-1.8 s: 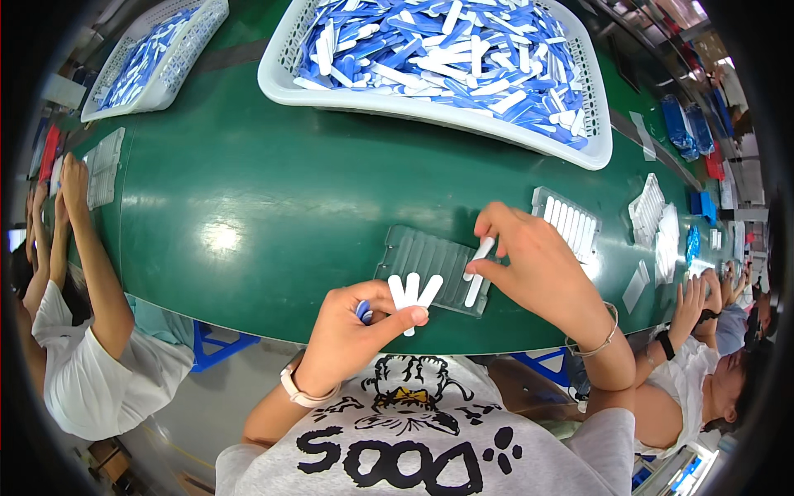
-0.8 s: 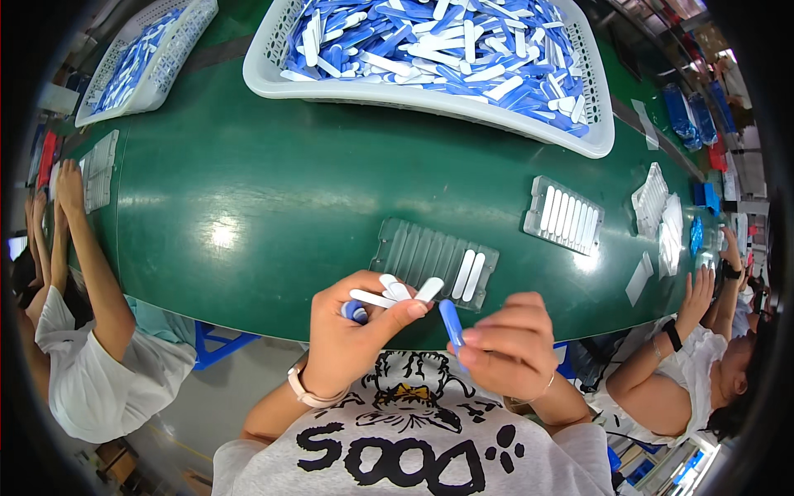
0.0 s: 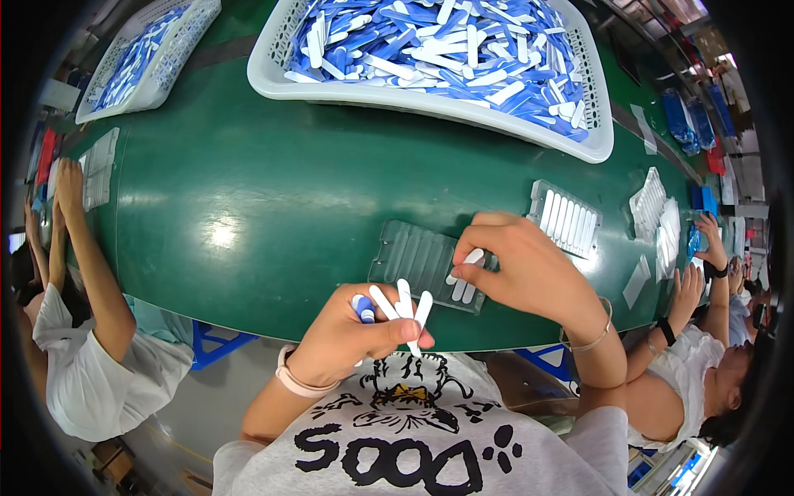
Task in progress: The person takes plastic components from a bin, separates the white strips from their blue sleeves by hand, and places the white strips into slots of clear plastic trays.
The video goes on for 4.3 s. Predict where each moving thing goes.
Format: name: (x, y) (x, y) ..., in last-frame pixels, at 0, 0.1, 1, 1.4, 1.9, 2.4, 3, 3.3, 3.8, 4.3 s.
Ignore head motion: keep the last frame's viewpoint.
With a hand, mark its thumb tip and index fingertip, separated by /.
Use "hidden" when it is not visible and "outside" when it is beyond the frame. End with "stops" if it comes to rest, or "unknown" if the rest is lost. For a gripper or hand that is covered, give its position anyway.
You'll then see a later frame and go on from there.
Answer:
bunch of blue and white strips: (397, 308) (406, 323) (416, 364) (419, 344) (401, 303) (392, 296) (393, 303) (392, 303) (380, 310) (368, 301)
white and blue strip: (466, 264) (457, 263) (448, 244) (448, 244) (458, 253) (454, 270) stops
white and blue strip: hidden hidden (445, 368) (444, 328) (449, 301) (453, 275) (450, 275) (446, 272) (446, 262) (446, 262)
white and blue strip: hidden hidden hidden hidden hidden hidden (409, 307) (408, 308) (417, 317) (440, 263)
left hand: (423, 322)/(411, 330) (423, 342)/(417, 349) (445, 359)/(472, 382) (437, 353)/(443, 374) (419, 314)/(440, 328) (406, 294)/(424, 311) (406, 303)/(423, 304) (404, 302)/(409, 297) (404, 319)/(396, 324) (394, 305)/(386, 314)
right hand: (461, 279)/(471, 262) (458, 273)/(466, 254) (457, 358)/(455, 349) (445, 338)/(447, 332) (459, 244)/(465, 238) (456, 267)/(465, 236) (474, 270)/(472, 262) (449, 315)/(443, 298) (428, 312)/(426, 292) (431, 302)/(432, 289)

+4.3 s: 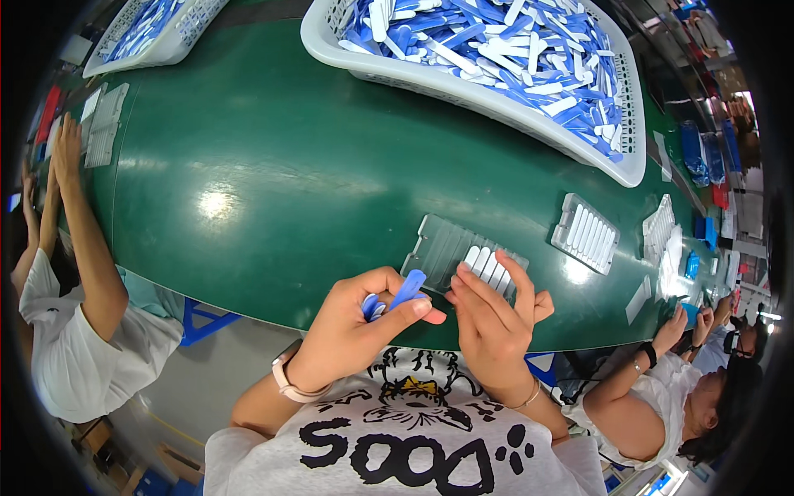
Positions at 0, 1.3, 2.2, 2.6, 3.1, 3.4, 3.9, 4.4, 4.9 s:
bunch of blue and white strips: (397, 296) (388, 288) (356, 241) (368, 245) (380, 269) (359, 240) (373, 254) (346, 248) (371, 246)
white and blue strip: (468, 263) (494, 275) (494, 275) (494, 275) (494, 275) (494, 275) (494, 275) (494, 275) hidden
white and blue strip: (408, 289) (490, 284) (490, 284) (490, 284) (490, 284) (490, 284) (490, 284) (490, 284) (476, 269)
white and blue strip: hidden (445, 258) (436, 231) (431, 226) (449, 239) (430, 246) hidden hidden hidden
left hand: (424, 302)/(414, 311) (409, 295)/(414, 288) (371, 237)/(381, 235) (381, 241)/(391, 235) (400, 267)/(407, 259) (374, 242)/(383, 222) (397, 261)/(398, 243) (394, 244)/(391, 233) (416, 259)/(394, 235)
right hand: (454, 300)/(458, 288) (473, 265)/(477, 258) (438, 293)/(439, 271) (450, 294)/(468, 271) (490, 262)/(501, 252) (441, 291)/(451, 283) (441, 302)/(459, 291) (447, 282)/(457, 273) (437, 292)/(456, 269)

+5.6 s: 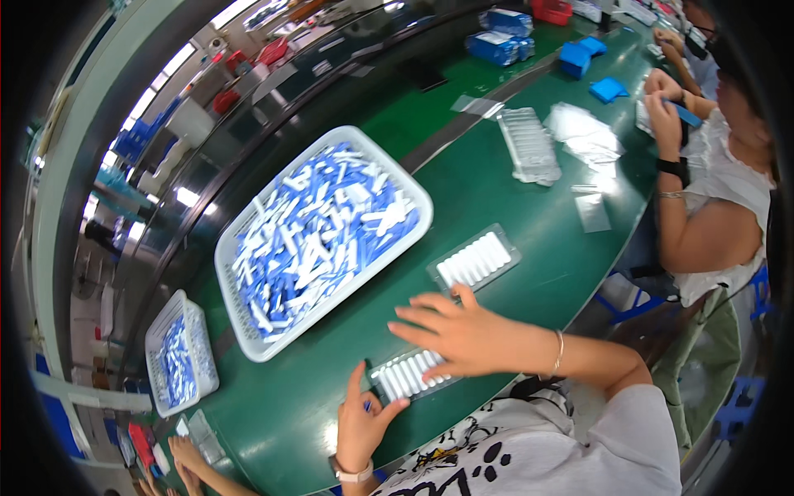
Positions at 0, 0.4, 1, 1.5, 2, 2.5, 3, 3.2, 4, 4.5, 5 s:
bunch of blue and white strips: (367, 405) (368, 395) (370, 379) (371, 364) (336, 424) (389, 397) (417, 376) (417, 375) (439, 373) (467, 371) (472, 371)
clear slotted plastic tray: (412, 374) (420, 345) (535, 267) (537, 274) stops
clear tray full of white strips: (474, 262) (504, 281) (586, 213) stops
clear slotted plastic tray: hidden hidden hidden (470, 269) (428, 361) (463, 335) stops
empty clear slotted tray: hidden hidden hidden (450, 280) (388, 385) stops
white and blue strip: (387, 386) (403, 362) (518, 278) hidden hidden hidden hidden hidden hidden hidden hidden
white and blue strip: hidden hidden hidden hidden hidden hidden (453, 375) (477, 376) (489, 305) (481, 308) (481, 308)
left hand: (400, 396)/(365, 371) (421, 386)/(381, 347) (522, 312)/(482, 263) (397, 345)/(388, 332) (341, 402)/(348, 397) (360, 364)/(373, 374) (389, 338)/(395, 354) (388, 336)/(398, 353) (441, 355)/(460, 333) (470, 353)/(506, 354) (478, 349)/(512, 374)
right hand: (431, 376)/(399, 325) (496, 321)/(462, 276) (519, 142)/(491, 139) (499, 284)/(469, 243) (446, 384)/(415, 331) (445, 391)/(423, 373) (482, 384)/(469, 382) (496, 389)/(489, 393) (492, 297)/(479, 287) (491, 343)/(471, 333) (497, 322)/(485, 318)

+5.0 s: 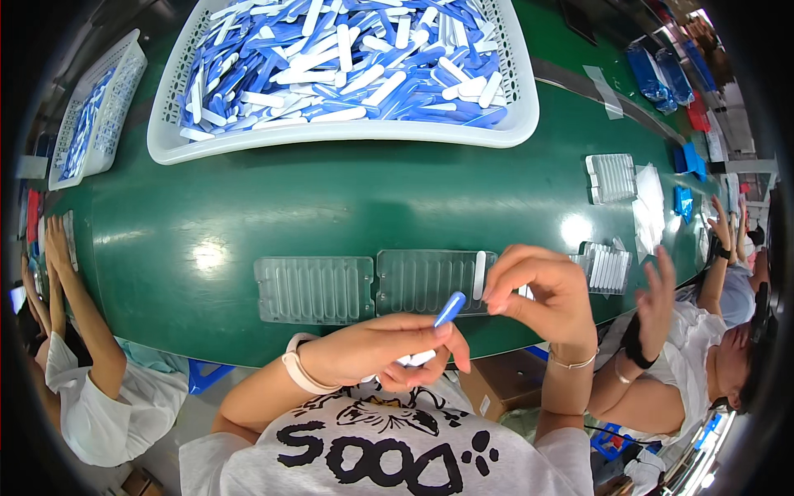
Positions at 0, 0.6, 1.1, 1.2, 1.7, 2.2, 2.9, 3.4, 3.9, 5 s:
bunch of blue and white strips: (424, 340) (390, 338) (407, 326) (409, 320) (408, 335) (429, 328) (394, 316) (391, 367) (404, 348) (397, 357)
white and blue strip: (479, 275) (479, 275) (479, 275) (479, 275) (478, 285) (475, 291) (468, 302) stops
white and blue strip: (449, 310) (468, 281) (470, 281) (469, 294) stops
white and blue strip: hidden hidden hidden hidden hidden (429, 322) (461, 288) (454, 300) stops
white and blue strip: hidden hidden hidden hidden hidden hidden hidden (425, 347) (455, 348) (438, 346)
left hand: (452, 323)/(461, 372) (420, 317)/(451, 329) (418, 326)/(448, 322) (420, 325)/(449, 320) (429, 336)/(439, 345) (430, 331)/(451, 343) (397, 289)/(403, 332) (428, 323)/(416, 381) (433, 350)/(425, 371) (431, 340)/(440, 371)
right hand: (491, 309)/(487, 296) (481, 281)/(486, 272) (482, 283)/(491, 250) (488, 288)/(491, 251) (482, 285)/(489, 253) (464, 321)/(464, 296) (465, 333)/(461, 320) (455, 336)/(456, 328) (474, 345)/(475, 334) (450, 347)/(441, 339)

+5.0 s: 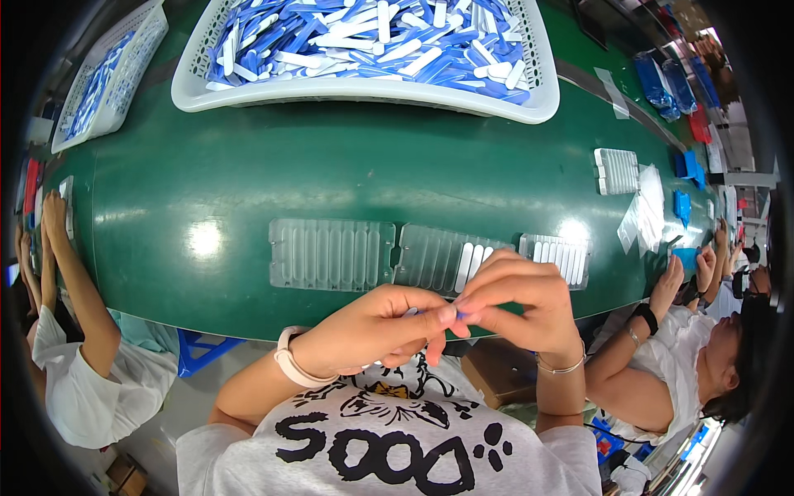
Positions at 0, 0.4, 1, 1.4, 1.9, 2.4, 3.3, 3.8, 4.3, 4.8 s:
bunch of blue and white strips: (416, 325) (375, 314) (407, 329) (383, 325) (370, 310) (373, 311) (378, 312) (381, 304) (400, 311) (430, 313)
white and blue strip: (460, 312) (463, 268) (461, 272) stops
white and blue strip: hidden (453, 265) (458, 251) (458, 251) (468, 255) (475, 257) (461, 213) (470, 249) (435, 276) (435, 276)
white and blue strip: hidden hidden (454, 289) (450, 274) (440, 268) (442, 259) (433, 271) stops
white and blue strip: hidden hidden hidden hidden hidden hidden hidden hidden (401, 307) (430, 336)
left hand: (452, 306)/(458, 341) (380, 238)/(402, 298) (429, 273)/(456, 310) (416, 269)/(428, 316) (372, 239)/(408, 279) (437, 304)/(446, 276) (355, 220)/(437, 251) (361, 223)/(432, 250) (377, 233)/(445, 247) (424, 295)/(427, 318)
right hand: (470, 316)/(463, 306) (462, 260)/(465, 243) (475, 279)/(473, 270) (466, 274)/(461, 263) (441, 272)/(447, 224) (489, 264)/(499, 240) (465, 240)/(464, 203) (472, 254)/(472, 240) (427, 306)/(426, 283) (475, 341)/(455, 345)

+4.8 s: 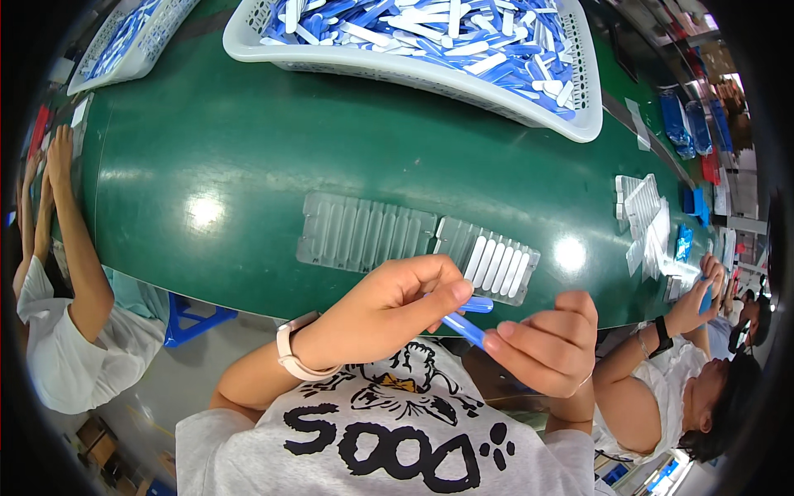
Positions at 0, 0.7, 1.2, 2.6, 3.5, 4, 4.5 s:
bunch of blue and white strips: (465, 305) (420, 263) hidden hidden hidden hidden hidden
empty clear slotted tray: (365, 234) (365, 234) (365, 234) (375, 238) (371, 239) (322, 230) (335, 236)
empty clear slotted tray: hidden hidden hidden hidden (488, 236) (452, 247) (452, 247)
stack of clear trays: (638, 203) (638, 203) (638, 203) (638, 203) (515, 244) (527, 244) (561, 248)
white and blue strip: (464, 329) (464, 250) (469, 236) (469, 236) hidden hidden hidden
white and blue strip: (475, 304) (440, 262) (463, 283) (550, 253) hidden hidden hidden
left hand: (464, 287)/(460, 311) (417, 251)/(429, 223) (439, 259)/(459, 251) (306, 220)/(308, 214) (327, 286)/(327, 198) (283, 276)/(278, 189) (359, 185)/(341, 153)
right hand: (501, 338)/(488, 339) (474, 249)/(489, 233) (472, 278)/(464, 257) (650, 232)/(649, 183) (520, 274)/(514, 207) (507, 289)/(524, 203) (552, 291)/(580, 223)

